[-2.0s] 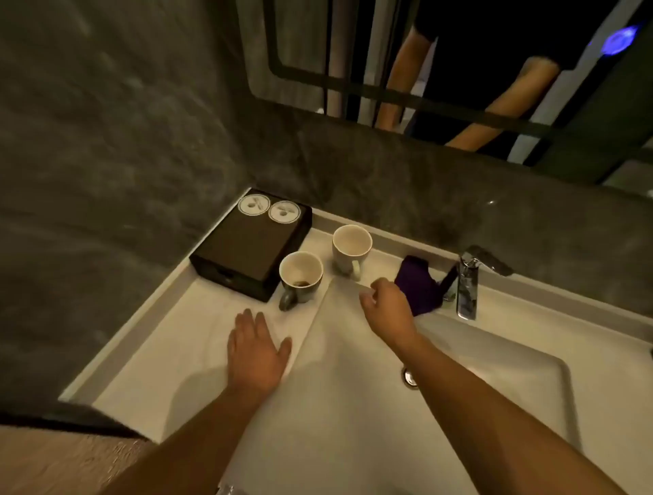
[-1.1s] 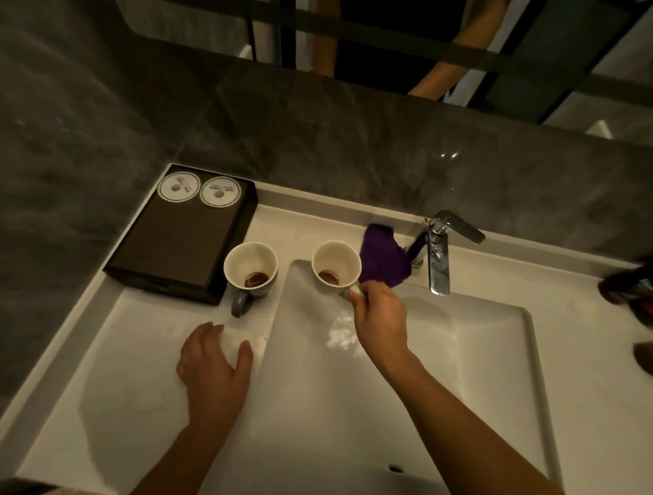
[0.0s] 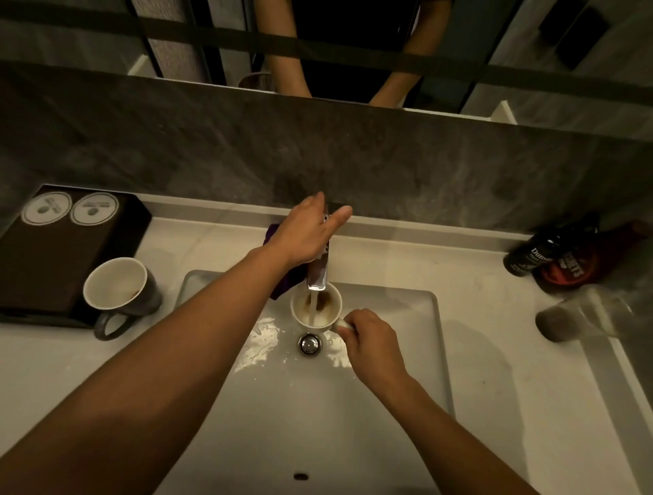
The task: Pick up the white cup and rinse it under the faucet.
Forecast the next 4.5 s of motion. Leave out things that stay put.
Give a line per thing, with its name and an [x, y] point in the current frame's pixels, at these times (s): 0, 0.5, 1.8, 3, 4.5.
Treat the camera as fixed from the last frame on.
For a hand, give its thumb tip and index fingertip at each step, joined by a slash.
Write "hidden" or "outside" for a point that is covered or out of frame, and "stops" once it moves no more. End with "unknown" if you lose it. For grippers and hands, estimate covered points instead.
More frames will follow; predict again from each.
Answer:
white cup: [316, 306] [318, 314] [316, 321] [312, 328] [323, 324]
left hand: [348, 210]/[327, 199] [321, 354]/[315, 287] [324, 327]/[302, 308] [316, 295]/[322, 305] [325, 298]/[326, 297]
right hand: [339, 321]/[347, 332] [340, 328]/[349, 336] [342, 325]/[332, 328] [334, 297]/[333, 311] [339, 295]/[333, 326]

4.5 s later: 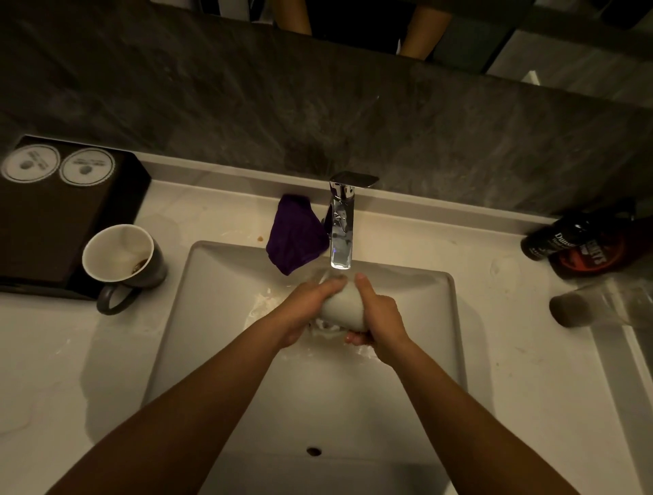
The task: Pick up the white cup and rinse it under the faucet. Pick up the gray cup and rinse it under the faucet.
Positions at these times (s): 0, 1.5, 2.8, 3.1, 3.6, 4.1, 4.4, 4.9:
white cup: [344, 304] [323, 320] [238, 285] [209, 226] [203, 208] stops
gray cup: [123, 260] [123, 260] [123, 260] [123, 260] [123, 260] [123, 260] [126, 257] [160, 268]
left hand: [346, 277]/[344, 275] [322, 281]/[321, 297] [187, 320]/[181, 308] [118, 335]/[94, 322] [119, 323]/[80, 308] [117, 323]/[78, 308] [111, 323]/[78, 307] [132, 326]/[98, 302]
right hand: [359, 274]/[349, 305] [359, 295]/[345, 311] [277, 303]/[282, 301] [248, 252]/[252, 250] [236, 230]/[241, 232] [109, 306]/[142, 296] [101, 303]/[129, 295] [198, 292]/[196, 286]

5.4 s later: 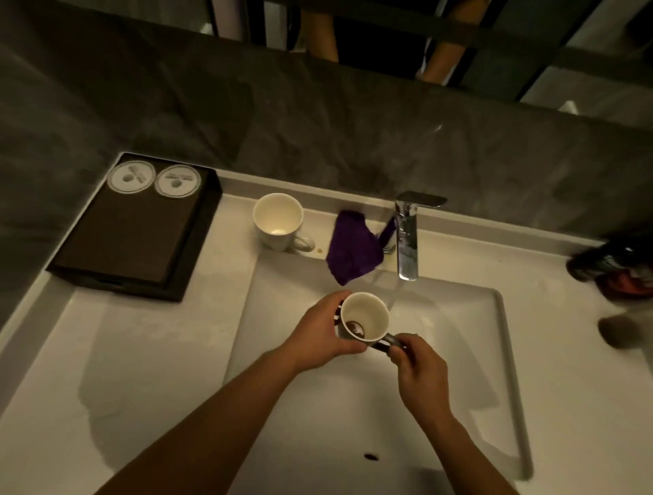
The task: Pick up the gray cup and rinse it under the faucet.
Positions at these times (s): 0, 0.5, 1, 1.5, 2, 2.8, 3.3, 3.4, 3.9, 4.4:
gray cup: [363, 318] [400, 308] [397, 308] [397, 314] [391, 315] [398, 316] [393, 314] stops
left hand: [366, 348]/[356, 296] [405, 337]/[396, 291] [412, 336]/[388, 291] [407, 306]/[385, 303] [387, 287]/[386, 290] [388, 282]/[393, 278] [390, 280]/[393, 293] [396, 278]/[399, 297] [396, 280]/[398, 290] [392, 283]/[396, 297]
right hand: [392, 349]/[389, 341] [427, 336]/[425, 331] [433, 327]/[427, 324] [420, 303]/[404, 307] [412, 295]/[401, 303] [416, 292]/[399, 322] [416, 299]/[400, 312] [426, 291]/[405, 303] [412, 288]/[407, 297] [393, 301]/[400, 311]

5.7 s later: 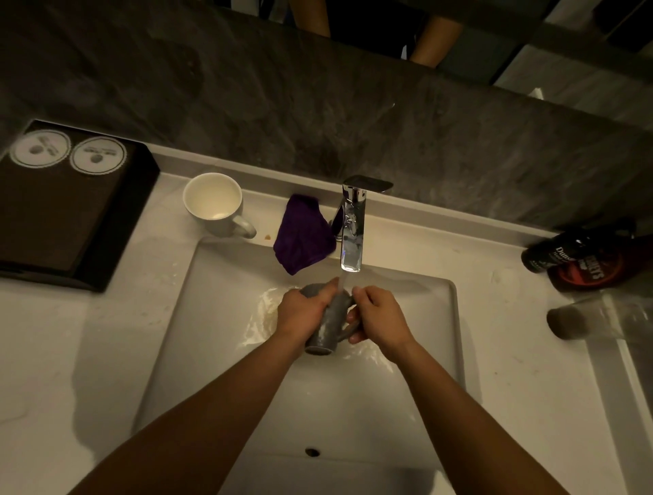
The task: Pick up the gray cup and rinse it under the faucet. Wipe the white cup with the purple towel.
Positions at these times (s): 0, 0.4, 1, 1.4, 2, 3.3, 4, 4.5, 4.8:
gray cup: [326, 320] [308, 342] [263, 338] [201, 294] [144, 259] [148, 263] stops
left hand: [338, 279]/[322, 295] [309, 291]/[296, 314] [270, 333]/[245, 298] [117, 333]/[107, 327] [119, 325]/[70, 312] [124, 328]/[76, 318] [242, 231]/[187, 170] [243, 235]/[208, 191] [239, 232]/[205, 189]
right hand: [357, 288]/[349, 305] [332, 323]/[330, 339] [298, 331]/[295, 334] [245, 301]/[241, 294] [185, 269]/[185, 265] [359, 246]/[372, 204] [502, 380]/[509, 357] [357, 310]/[351, 283] [290, 247]/[302, 216]

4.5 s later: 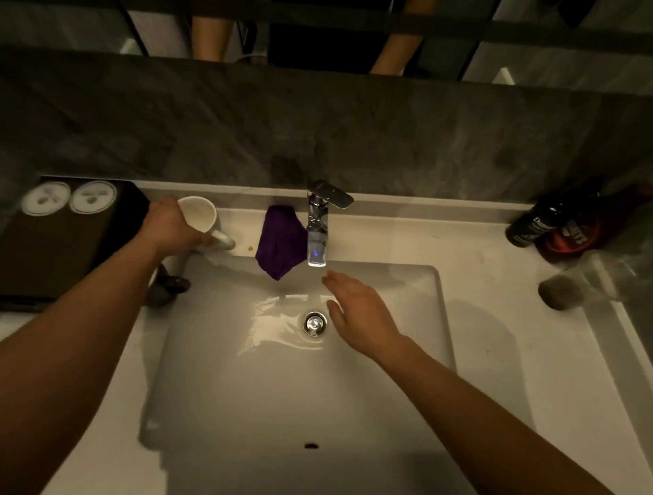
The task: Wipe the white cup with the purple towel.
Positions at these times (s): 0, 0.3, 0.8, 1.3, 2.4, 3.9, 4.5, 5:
white cup: [199, 220] [197, 221] [178, 216] [139, 264] [214, 326] [151, 380] [157, 372] [168, 381]
purple towel: [282, 241] [275, 234] [254, 254] [174, 231] [240, 327] [178, 398] stops
left hand: [220, 248]/[187, 214] [217, 246]/[184, 213] [198, 240]/[171, 191] [114, 257]/[165, 229] [174, 281]/[204, 306] [95, 353]/[106, 357] [97, 350]/[114, 347] [105, 348]/[148, 357]
right hand: [333, 303]/[326, 279] [267, 254]/[276, 224] [250, 246]/[251, 235] [158, 253]/[151, 213] [211, 345]/[207, 327] [139, 393]/[119, 388] [135, 412]/[114, 384] [131, 422]/[125, 393]

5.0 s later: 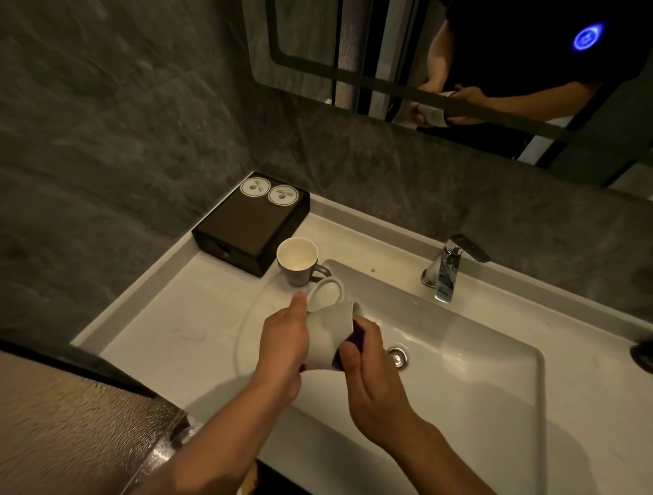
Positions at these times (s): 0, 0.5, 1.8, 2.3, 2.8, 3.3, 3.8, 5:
white cup: [329, 333] [338, 328] [338, 313] [347, 312] [349, 321] [354, 339] [326, 338] [319, 313]
purple towel: [353, 339] [362, 340] [367, 324] [381, 321] [374, 329] [382, 315] [364, 291] [345, 307]
left hand: [302, 291]/[318, 311] [298, 284]/[320, 289] [313, 274]/[329, 289] [339, 301]/[331, 288] [319, 276]/[329, 291] [356, 312]/[354, 315] [322, 296]/[340, 310] [303, 276]/[317, 272]
right hand: [343, 336]/[334, 319] [371, 313]/[349, 312] [357, 322]/[343, 309] [380, 290]/[356, 288] [372, 313]/[352, 306] [363, 283]/[352, 299] [392, 273]/[375, 283] [357, 284]/[350, 257]

